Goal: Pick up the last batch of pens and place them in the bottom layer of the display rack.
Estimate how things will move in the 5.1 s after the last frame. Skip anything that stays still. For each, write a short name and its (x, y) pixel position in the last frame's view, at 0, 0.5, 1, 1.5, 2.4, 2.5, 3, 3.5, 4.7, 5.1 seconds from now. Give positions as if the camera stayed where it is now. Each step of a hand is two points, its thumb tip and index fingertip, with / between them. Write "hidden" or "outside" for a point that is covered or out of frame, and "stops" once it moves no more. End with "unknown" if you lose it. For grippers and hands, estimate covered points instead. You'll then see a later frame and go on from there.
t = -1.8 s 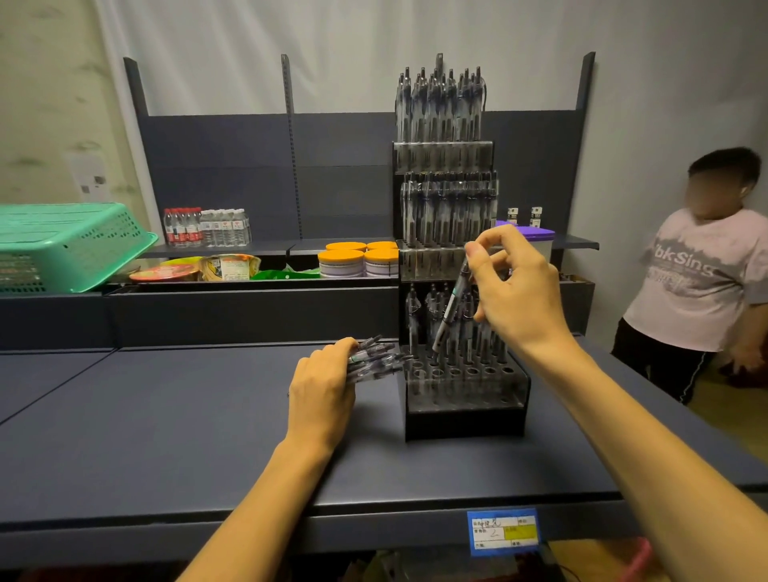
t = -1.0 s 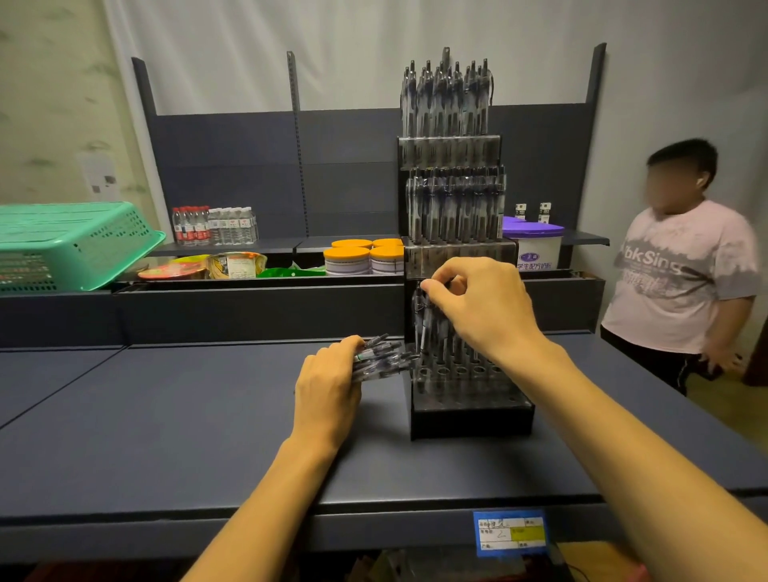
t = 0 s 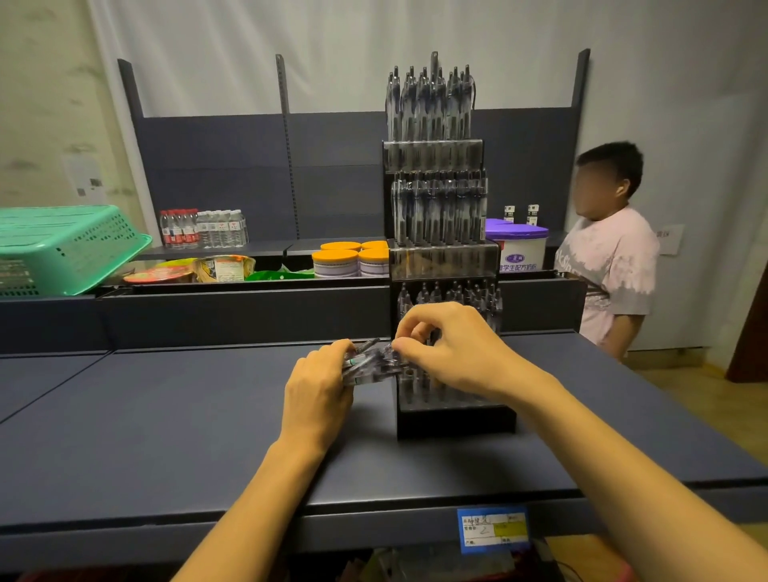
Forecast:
bunch of clear black gel pens: (366, 362) (365, 365) (358, 358) (360, 359) (361, 358) (361, 357) (363, 355) (358, 353) stops
clear black gel pen: hidden (390, 324) (442, 312) (416, 329) (405, 347) hidden hidden hidden hidden hidden
clear black gel pen: hidden hidden hidden hidden hidden hidden hidden (388, 322) (431, 309) (423, 337)
left hand: (340, 375)/(349, 353) (336, 374)/(347, 349) (324, 371)/(338, 338) (330, 373)/(344, 341) (335, 373)/(345, 344) (334, 373)/(344, 343) (340, 366)/(349, 342) (338, 362)/(344, 346) (346, 358)/(352, 338) (345, 359)/(351, 340)
right hand: (392, 340)/(394, 344) (435, 277)/(434, 287) (467, 246)/(466, 252) (421, 277)/(417, 280) (396, 309)/(406, 309) (391, 317)/(398, 321) (382, 351)/(388, 357) (429, 272)/(424, 280) (442, 250)/(440, 257) (418, 295)/(421, 303)

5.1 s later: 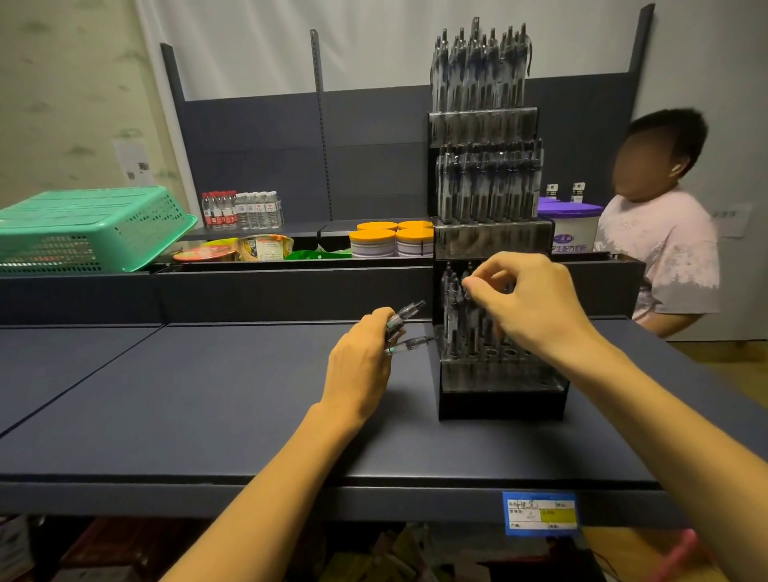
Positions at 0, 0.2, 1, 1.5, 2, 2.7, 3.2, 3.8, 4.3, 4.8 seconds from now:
bunch of clear black gel pens: (401, 328) (398, 326) (411, 320) (410, 319) (410, 319) (406, 319) (413, 317) (422, 320) (416, 330) (419, 326)
clear black gel pen: hidden hidden (435, 314) (530, 273) (504, 295) (487, 319) hidden hidden hidden hidden
clear black gel pen: hidden hidden hidden hidden hidden hidden hidden (432, 313) (463, 288) (552, 282)
left hand: (386, 338)/(392, 319) (384, 337)/(388, 318) (409, 331)/(405, 322) (410, 330)/(403, 322) (410, 330)/(402, 325) (407, 329)/(397, 326) (415, 326)/(406, 318) (429, 330)/(420, 320) (427, 335)/(414, 328) (427, 340)/(420, 326)
right hand: (465, 274)/(468, 283) (460, 270)/(473, 262) (468, 279)/(467, 295) (565, 187)/(564, 204) (514, 232)/(514, 243) (482, 270)/(495, 273) (442, 299)/(446, 304) (447, 302)/(445, 302) (515, 242)/(519, 250) (568, 205)/(578, 209)

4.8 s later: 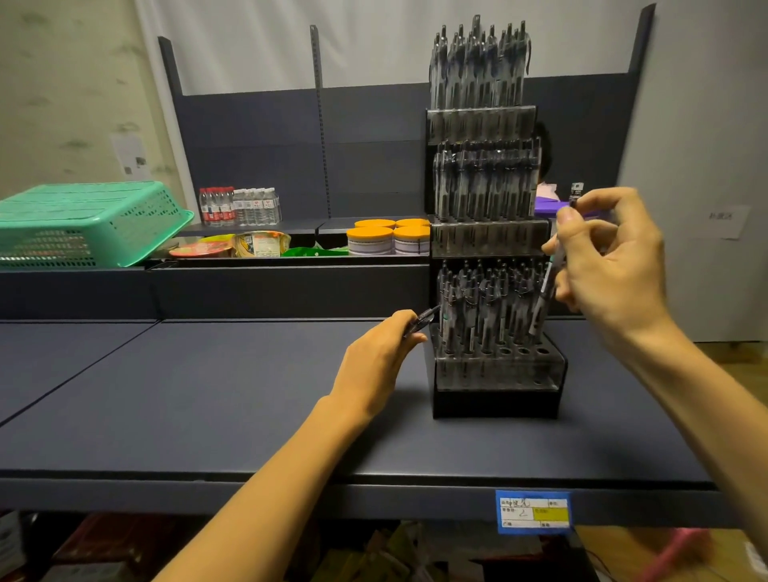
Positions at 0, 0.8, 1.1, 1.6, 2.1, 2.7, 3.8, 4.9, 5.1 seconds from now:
bunch of clear black gel pens: (415, 324) (422, 324) (425, 318) (439, 310) (432, 318) (427, 323) hidden hidden hidden
clear black gel pen: (547, 281) (508, 316) (506, 322) hidden hidden hidden hidden hidden hidden
clear black gel pen: hidden hidden hidden (448, 305) (479, 290) (554, 294) hidden hidden hidden
clear black gel pen: hidden hidden hidden hidden hidden hidden (426, 332) (526, 293) (594, 295)
left hand: (423, 338)/(415, 323) (422, 338)/(418, 321) (425, 333)/(421, 310) (447, 319)/(442, 301) (451, 318)/(443, 304) (434, 329)/(423, 315) (437, 323)/(425, 322) (424, 327)/(412, 331) (420, 334)/(406, 338)
right hand: (564, 204)/(574, 207) (504, 273)/(514, 277) (501, 280)/(518, 271) (462, 296)/(462, 302) (519, 255)/(516, 264) (572, 229)/(575, 237) (488, 296)/(497, 307) (587, 235)/(584, 248) (640, 205)/(631, 217)

